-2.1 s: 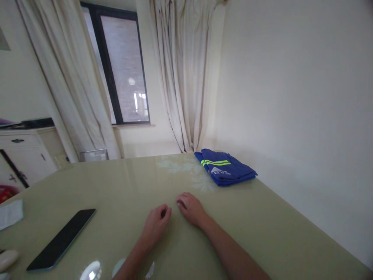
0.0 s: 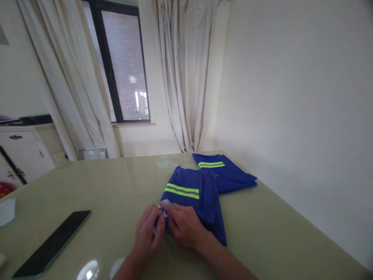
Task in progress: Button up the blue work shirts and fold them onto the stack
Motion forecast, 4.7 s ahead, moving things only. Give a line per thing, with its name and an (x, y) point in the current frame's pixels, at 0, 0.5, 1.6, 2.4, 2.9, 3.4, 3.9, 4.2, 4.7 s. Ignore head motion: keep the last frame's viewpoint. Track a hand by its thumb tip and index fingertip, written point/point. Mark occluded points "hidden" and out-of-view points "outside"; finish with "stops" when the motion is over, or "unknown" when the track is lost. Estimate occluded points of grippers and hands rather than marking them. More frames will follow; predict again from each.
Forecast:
blue short-sleeved work shirt with thin reflective stripes: (192, 198) (186, 204) (157, 204) (161, 206) (164, 210) (157, 217) (151, 186) (154, 183) (161, 209)
left hand: (165, 216)/(166, 221) (170, 222)/(173, 214) (102, 202)/(89, 192) (135, 201)/(133, 209) (127, 193)/(133, 198) outside/(167, 251) (154, 207)/(156, 200) (148, 198)/(149, 195) (145, 201)/(144, 200)
right hand: (170, 214)/(161, 202) (202, 186)/(200, 190) (188, 209)/(189, 195) (199, 189)/(195, 187) (200, 185)/(200, 183) (192, 198)/(187, 187) (171, 217)/(163, 201) (181, 208)/(178, 194) (197, 186)/(205, 177)

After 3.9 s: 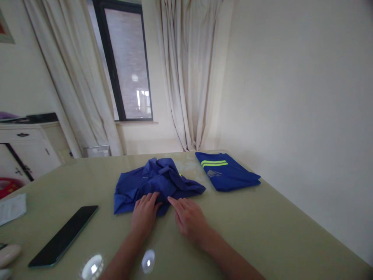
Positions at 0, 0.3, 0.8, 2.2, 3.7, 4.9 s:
blue short-sleeved work shirt with thin reflective stripes: (156, 184) (159, 181) (166, 206) (173, 215) (175, 206) (172, 202)
left hand: (158, 204)/(160, 197) (153, 195)/(153, 192) (150, 198)/(149, 197) (131, 199)/(122, 190) (128, 196)/(126, 192) (165, 211)/(164, 198)
right hand: (175, 214)/(168, 198) (185, 205)/(181, 192) (200, 184)/(208, 176) (194, 189)/(189, 186) (185, 192)/(186, 184) (185, 187)/(180, 185)

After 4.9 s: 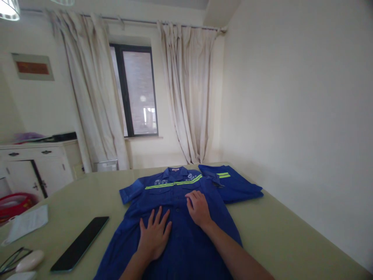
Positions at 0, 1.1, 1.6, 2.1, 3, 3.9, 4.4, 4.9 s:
left hand: (170, 223)/(169, 210) (172, 226)/(169, 238) (173, 224)/(171, 231) (177, 228)/(172, 233) (177, 230)/(172, 234) (174, 232)/(174, 230) (176, 261)/(178, 244) (173, 219)/(170, 223)
right hand: (188, 199)/(184, 197) (173, 274)/(172, 262) (177, 256)/(171, 248) (178, 238)/(177, 241) (180, 243)/(177, 245) (171, 244)/(172, 230) (180, 235)/(171, 232) (178, 230)/(176, 231)

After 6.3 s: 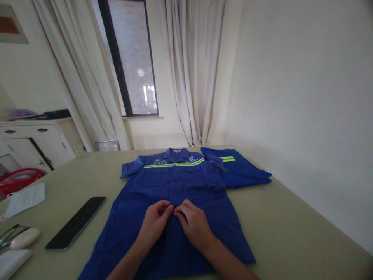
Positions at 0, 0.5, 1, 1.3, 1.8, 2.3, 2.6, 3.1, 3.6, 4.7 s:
blue short-sleeved work shirt with thin reflective stripes: (173, 198) (174, 197) (174, 198) (171, 202) (175, 196) (175, 201) (176, 203) (179, 210) (175, 207) (172, 208)
left hand: (175, 204)/(174, 210) (176, 206)/(176, 210) (176, 217)/(173, 214) (179, 230)/(181, 218) (176, 195)/(174, 197) (175, 191)/(176, 194) (172, 194)/(176, 193) (177, 213)/(180, 212) (169, 190)/(171, 192) (172, 188)/(170, 187)
right hand: (176, 212)/(175, 215) (177, 212)/(177, 215) (183, 211)/(175, 200) (179, 197)/(174, 194) (178, 200)/(176, 201) (176, 195)/(177, 197) (179, 194)/(175, 189) (177, 195)/(176, 192) (175, 196)/(172, 195) (173, 189)/(173, 194)

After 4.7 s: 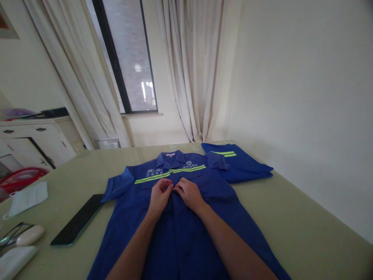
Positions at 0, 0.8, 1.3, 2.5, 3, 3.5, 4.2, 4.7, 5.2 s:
blue short-sleeved work shirt with thin reflective stripes: (174, 204) (175, 205) (178, 209) (177, 198) (176, 199) (178, 199) (174, 202) (156, 207) hidden
left hand: (173, 184)/(172, 183) (172, 190)/(175, 183) (175, 200)/(177, 187) (174, 177)/(174, 180) (174, 178)/(175, 178) (174, 177)/(178, 176) (187, 231)/(192, 202) (146, 185)/(146, 174) unknown
right hand: (174, 185)/(175, 190) (177, 184)/(175, 180) unknown

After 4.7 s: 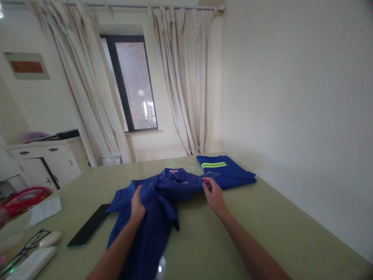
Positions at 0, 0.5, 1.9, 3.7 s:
blue short-sleeved work shirt with thin reflective stripes: (154, 206) hidden (118, 186) (118, 186)
dark blue work shirt with wide reflective stripes: (226, 170) (226, 170) (180, 195) (192, 216)
right hand: (204, 185)/(201, 181) (213, 191)/(216, 180) (207, 189)/(207, 183) (233, 188)/(233, 187)

